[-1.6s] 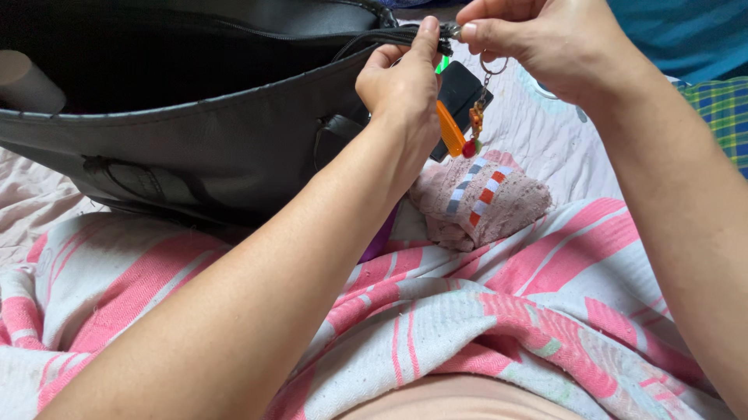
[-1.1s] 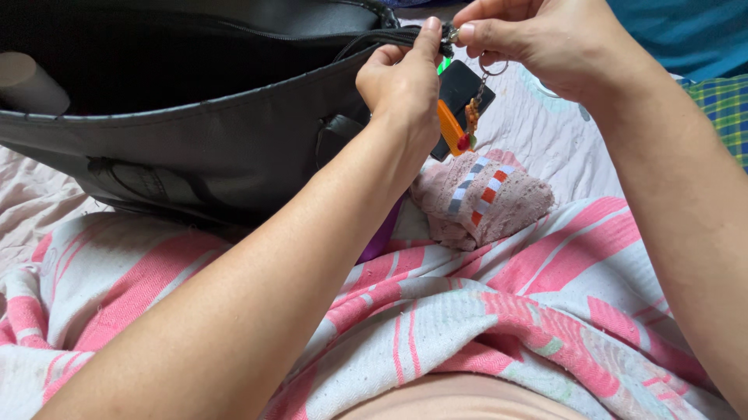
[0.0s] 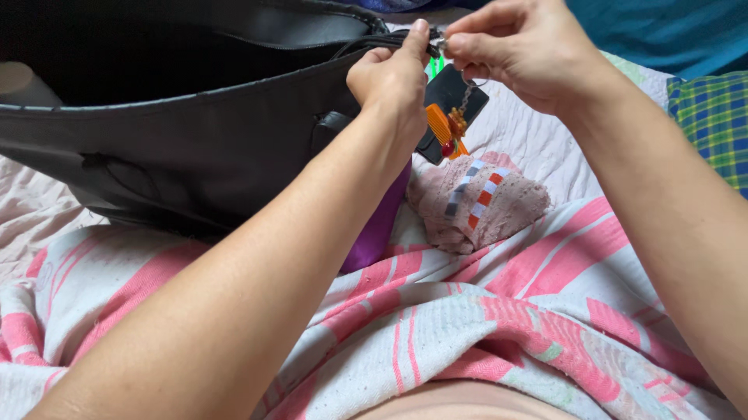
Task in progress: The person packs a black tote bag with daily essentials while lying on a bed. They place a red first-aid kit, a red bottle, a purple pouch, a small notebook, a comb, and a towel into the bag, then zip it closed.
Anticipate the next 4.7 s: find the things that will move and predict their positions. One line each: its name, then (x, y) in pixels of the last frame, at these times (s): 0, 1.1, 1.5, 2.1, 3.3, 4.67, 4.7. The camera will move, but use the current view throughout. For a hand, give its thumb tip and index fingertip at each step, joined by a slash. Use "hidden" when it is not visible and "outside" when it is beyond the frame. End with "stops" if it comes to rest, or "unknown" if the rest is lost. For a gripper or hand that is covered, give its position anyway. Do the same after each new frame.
black tote bag: (193, 123) (160, 119) (138, 97) (146, 116) stops
orange charm keychain with red bell: (457, 121) hidden hidden hidden hidden (520, 210) (520, 210)
pink towel with checked stripes: (479, 203) (499, 163) (475, 217) (475, 217) (475, 217) (563, 114) (564, 110)
orange comb: (445, 132) (445, 132) (446, 143) (506, 213) stops
black wallet: (453, 103) (453, 103) (453, 103) (453, 92) (472, 136) stops
keys with black tassel: hidden (385, 134) (385, 134) (394, 120) (446, 91) stops
purple zip pouch: (376, 228) (376, 228) (376, 228) (376, 228) (344, 205) (397, 169) (397, 166)
left hand: (423, 21)/(417, 52) outside/(362, 1) (357, 4)/(352, 18) (476, 166)/(473, 173) (339, 151)/(349, 113) (389, 188)/(385, 140) (390, 189)/(389, 144)
right hand: (459, 38)/(453, 34) (493, 151)/(488, 138) (448, 158)/(456, 137) (448, 164)/(403, 115) (397, 158)/(413, 137) (547, 119)/(620, 57) (529, 120)/(591, 61)

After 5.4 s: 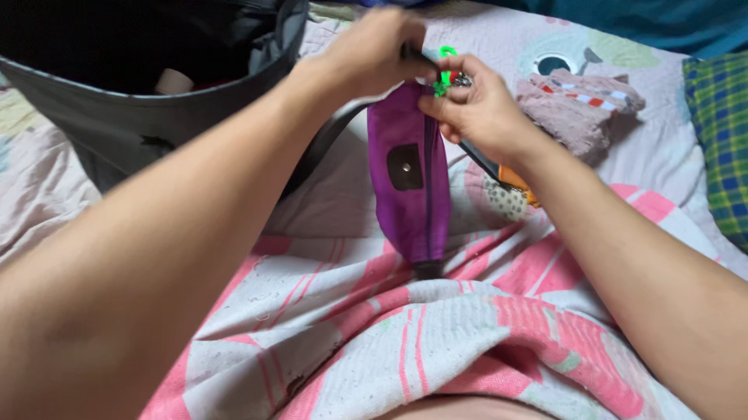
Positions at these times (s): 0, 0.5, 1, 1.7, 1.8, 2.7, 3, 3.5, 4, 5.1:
purple zip pouch: (409, 175) (416, 176) (406, 155) (406, 168) (408, 173) (387, 172) (383, 176) (378, 175) (385, 178) (385, 178)
small white jar with red lettering: hidden hidden hidden hidden hidden (455, 162) (451, 164) (442, 171) stops
round white compact: hidden hidden hidden (397, 171) (397, 171) (397, 171) (397, 171) (397, 171) (397, 171) (444, 92)
left hand: (429, 59)/(423, 30) (423, 75)/(402, 70) (399, 69)/(391, 72) (377, 168)/(370, 100) (376, 178)/(400, 120) (353, 181)/(355, 128) (347, 169)/(339, 116) (343, 172)/(332, 116) (360, 105)/(346, 104) (273, 46)/(290, 39)
right hand: (422, 104)/(432, 71) (429, 110)/(421, 86) (443, 221)/(435, 219) (429, 182)/(439, 156) (426, 192)/(433, 152) (449, 173)/(462, 147) (379, 156)/(377, 143) (360, 185)/(352, 160) (366, 104)/(362, 106) (438, 101)/(442, 80)

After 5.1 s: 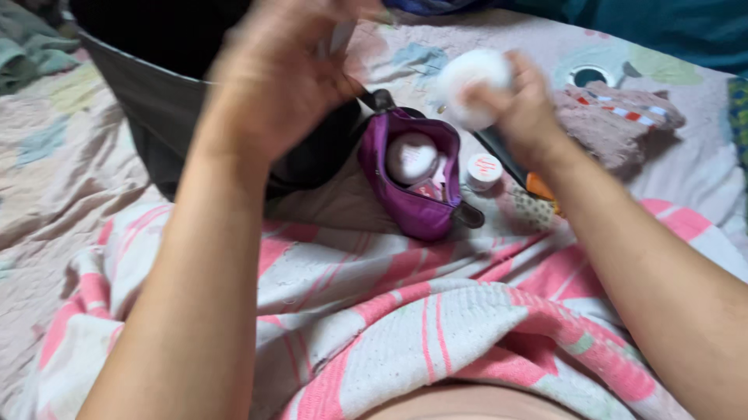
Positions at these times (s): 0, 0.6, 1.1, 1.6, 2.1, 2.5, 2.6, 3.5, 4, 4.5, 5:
black tote bag: (205, 96) (205, 96) (205, 96) (205, 96) (205, 96) (205, 96) (205, 96) (205, 96) (256, 98) (358, 24) (329, 43)
purple zip pouch: (411, 171) (404, 173) (405, 179) (411, 170) (399, 179) (401, 175) (398, 172) (400, 179) (396, 186) (396, 186) (384, 180)
round white compact: (476, 87) (454, 131) (448, 124) (448, 124) hidden hidden hidden hidden hidden hidden hidden
round white compact: (411, 157) (411, 157) (397, 146) (493, 115) (427, 127) stops
small square pink blush case: (428, 190) (428, 190) (428, 190) (428, 190) (436, 157) (442, 131) (486, 158) (468, 173) (457, 182) stops
left hand: (310, 39)/(326, 32) (365, 164)/(369, 156) (374, 158)/(378, 137) (375, 165)/(369, 117) (367, 160)/(365, 118) (362, 167)/(367, 119) (355, 169)/(358, 123) (301, 102)/(247, 62) (202, 9)/(215, 27) outside (356, 165)/(315, 136)
right hand: (465, 99)/(470, 78) (465, 134)/(454, 134) (413, 166)/(410, 151) (499, 109)/(495, 93) (410, 183)/(394, 172) (460, 139)/(443, 135) (488, 156)/(469, 154) (388, 203)/(375, 167) (324, 39)/(326, 44) outside (393, 194)/(372, 158)

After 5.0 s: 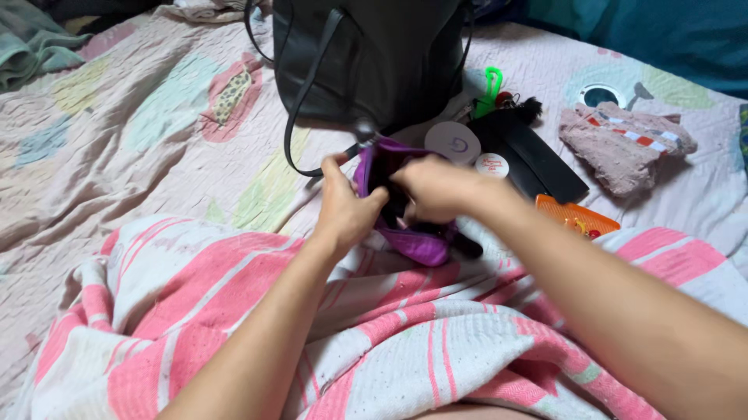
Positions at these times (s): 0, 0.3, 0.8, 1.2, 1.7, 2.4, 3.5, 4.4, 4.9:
purple zip pouch: (403, 201) (353, 208) (358, 205) (363, 205) (366, 208) (352, 213) (343, 235) stops
pink and white spouted sachet: hidden hidden hidden (364, 188) (398, 182) hidden (433, 238) stops
pink makeup brush: (421, 204) (421, 204) (421, 204) (421, 204) (421, 204) hidden (440, 120) hidden hidden
black fabric scrunchie: hidden hidden hidden hidden hidden hidden (395, 157) (455, 248) (455, 248)
crumpled pink wrapper: hidden hidden hidden hidden hidden hidden (361, 135) (222, 138) (221, 156)
left hand: (374, 181)/(335, 150) (318, 203)/(309, 158) (319, 184)/(329, 152) (334, 190)/(330, 144) (343, 187)/(331, 127) (328, 198)/(325, 141) (383, 133)/(386, 133) (233, 124)/(234, 115) (236, 141)/(239, 137)
right hand: (409, 212)/(390, 175) (386, 222)/(353, 169) (368, 203)/(366, 183) (373, 188)/(367, 176) (416, 134)/(410, 141) (352, 202)/(356, 194) (436, 126)/(425, 118) (442, 164)/(423, 130) (372, 207)/(363, 201)

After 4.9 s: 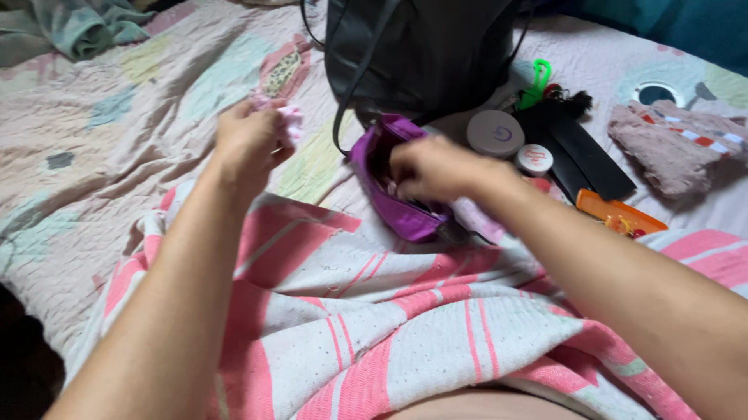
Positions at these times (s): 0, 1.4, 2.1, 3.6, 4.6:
purple zip pouch: (397, 181) (372, 200) (393, 190) (403, 203) (398, 197)
crumpled pink wrapper: (278, 120) (265, 161) stops
small white bottle with blue label: hidden (368, 244) (464, 165) stops
left hand: (286, 112)/(288, 108) (345, 190)/(355, 175) (346, 175)/(366, 134) (363, 214)/(388, 145) (336, 209)/(362, 143)
right hand: (410, 186)/(401, 179) (394, 252)/(358, 234) (445, 135)/(438, 111) (428, 238)/(417, 233) (418, 184)/(407, 175)

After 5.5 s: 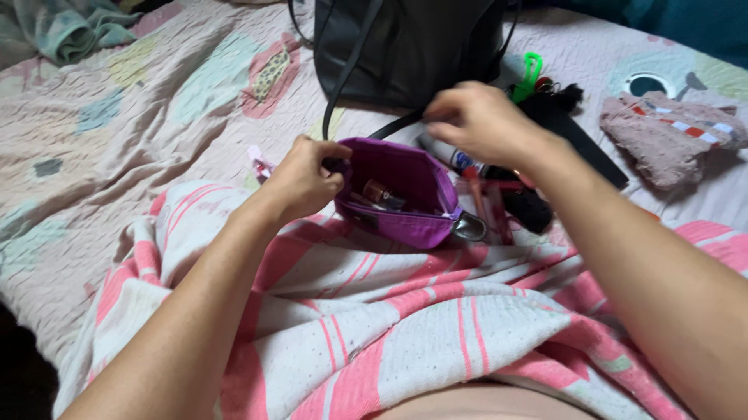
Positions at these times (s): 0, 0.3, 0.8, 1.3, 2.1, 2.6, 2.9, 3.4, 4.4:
purple zip pouch: (395, 192) (385, 202) (379, 199) (381, 196) (380, 209) (380, 199) (377, 201) (389, 208) (378, 208)
rose-gold cosmetic tubes: (383, 196) (366, 212) (376, 150) (447, 174) stops
small clear plastic cap and scraps: hidden hidden hidden hidden hidden (397, 122) (406, 103) (355, 129) hidden
left hand: (336, 176)/(347, 152) (330, 181)/(341, 161) (320, 174)/(339, 148) (325, 157)/(328, 137) (324, 182)/(327, 136) (320, 177)/(326, 141) (323, 164)/(324, 130) (338, 108)/(358, 110) (332, 171)/(332, 167)
right hand: (429, 144)/(426, 120) (382, 218)/(381, 205) (395, 175)/(396, 174) (438, 146)/(430, 128) (364, 195)/(349, 191) (393, 129)/(373, 120) (418, 72)/(381, 89) (400, 27)/(342, 74) (407, 208)/(380, 194)

